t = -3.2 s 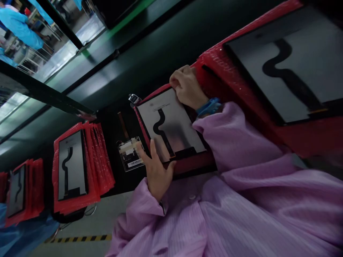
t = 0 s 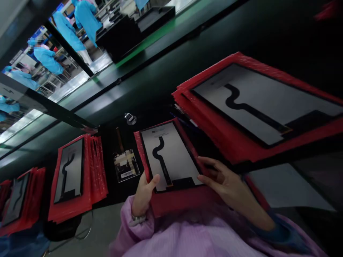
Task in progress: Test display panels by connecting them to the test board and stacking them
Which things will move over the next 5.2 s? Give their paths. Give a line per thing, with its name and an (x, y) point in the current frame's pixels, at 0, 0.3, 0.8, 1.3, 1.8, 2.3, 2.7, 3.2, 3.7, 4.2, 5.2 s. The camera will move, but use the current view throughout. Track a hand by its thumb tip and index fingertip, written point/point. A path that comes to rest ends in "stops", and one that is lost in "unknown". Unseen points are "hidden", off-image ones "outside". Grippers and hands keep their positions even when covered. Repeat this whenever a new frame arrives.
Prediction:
display panel with black flex cable: (170, 157) (163, 149) (163, 151) (165, 144) stops
red bubble wrap sleeve: (174, 168) (167, 159) (167, 159) (168, 152) stops
blue pen: (189, 121) (189, 121) (189, 121) (180, 123) (200, 176) (200, 169) (186, 166) (195, 165) (194, 161) (246, 177) hidden
blue pen cap: hidden hidden hidden hidden (196, 194) (160, 176) (161, 168) (161, 168) (160, 168) (158, 166) (151, 163)
left hand: (158, 173)/(156, 167) (129, 125)/(123, 115) (131, 120)/(127, 115) (169, 159)/(165, 150) (200, 201)/(201, 196) (157, 179)/(164, 181) (161, 172)/(165, 167) (160, 171)/(163, 167) (160, 171)/(163, 166) (158, 169)/(158, 163) (152, 164)/(148, 160)
right hand: (198, 173)/(196, 159) (188, 166)/(189, 157) (189, 164)/(189, 155) (189, 128)/(185, 123) (195, 184)/(200, 188) (193, 163)/(196, 164) (176, 162)/(187, 172) (181, 160)/(190, 170) (177, 158)/(186, 166) (213, 167)/(215, 167) unknown

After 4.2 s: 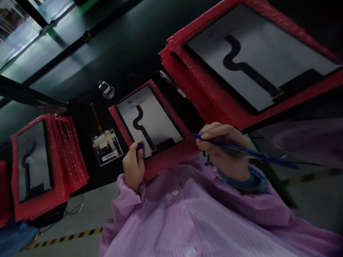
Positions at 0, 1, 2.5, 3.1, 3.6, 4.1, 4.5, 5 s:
display panel with black flex cable: (148, 121) (148, 121) (148, 121) (147, 120) (138, 116) (143, 115) (136, 113) (134, 112)
red bubble wrap sleeve: (152, 128) (152, 128) (152, 128) (149, 127) (142, 124) (140, 120) stops
blue pen: (245, 151) hidden (179, 103) (172, 99) stops
blue pen cap: (140, 146) (133, 144) hidden hidden hidden hidden hidden hidden
test board's orange ribbon cable: (96, 118) (96, 118) (96, 118) (96, 118) (96, 118) (97, 122) (86, 115) (105, 117)
left hand: (140, 149)/(141, 142) (134, 145)/(130, 141) (162, 168)/(141, 144) (143, 153)/(133, 135) (119, 136)/(108, 121) (102, 126)/(101, 123) (90, 116)/(82, 107) (104, 119)/(112, 120)

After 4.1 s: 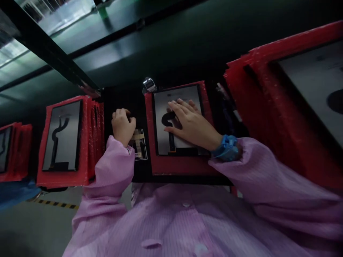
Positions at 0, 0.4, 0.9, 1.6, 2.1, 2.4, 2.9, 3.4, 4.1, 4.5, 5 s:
test board's orange ribbon cable: (126, 112) (123, 103) (142, 111) (157, 126) (159, 127) (159, 127) (158, 129) (151, 121) (134, 114) stops
left hand: (130, 118)/(130, 115) (129, 106)/(122, 93) (144, 114)/(149, 116) (158, 126)/(157, 133) (159, 127)/(157, 134) (159, 127)/(157, 134) (159, 128)/(155, 134) (151, 126)/(151, 129) (130, 147)/(117, 137) (133, 151)/(135, 143) (135, 153)/(141, 144)
right hand: (164, 127)/(166, 104) (171, 123)/(185, 81) (178, 110)/(168, 123) (166, 129)/(169, 132) (164, 130)/(166, 133) (163, 130)/(165, 133) (162, 129)/(164, 132) (154, 125)/(151, 123) (205, 143)/(206, 127) (201, 150)/(201, 136) (202, 150)/(203, 137)

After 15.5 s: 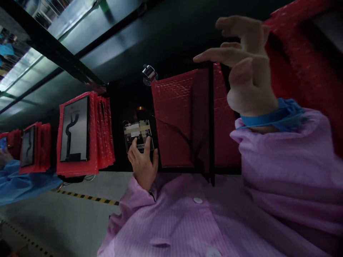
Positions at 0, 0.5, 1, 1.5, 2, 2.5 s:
display panel with black flex cable: (205, 121) (199, 119) (254, 116) (190, 119) (189, 120) (183, 112)
test board's orange ribbon cable: (140, 110) (140, 110) (140, 110) (140, 110) (151, 109) (143, 115)
left hand: (154, 149)/(149, 138) (152, 144)/(145, 133) (164, 148)/(168, 133) (157, 156)/(159, 136) (154, 106)/(157, 105) (147, 118)/(145, 117)
right hand: (242, 64)/(189, 63) (210, 71)/(183, 53) (291, 77)/(299, 22) (211, 101)/(210, 83) (154, 116)/(160, 116) (146, 123)/(147, 118)

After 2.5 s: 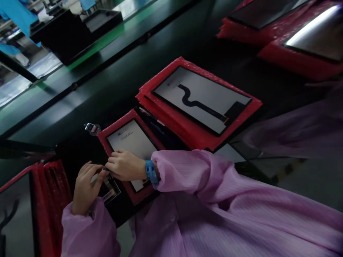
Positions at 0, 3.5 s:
left hand: (105, 170)/(105, 169) (156, 186)/(159, 176)
right hand: (107, 175)/(108, 168) (216, 171)/(217, 161)

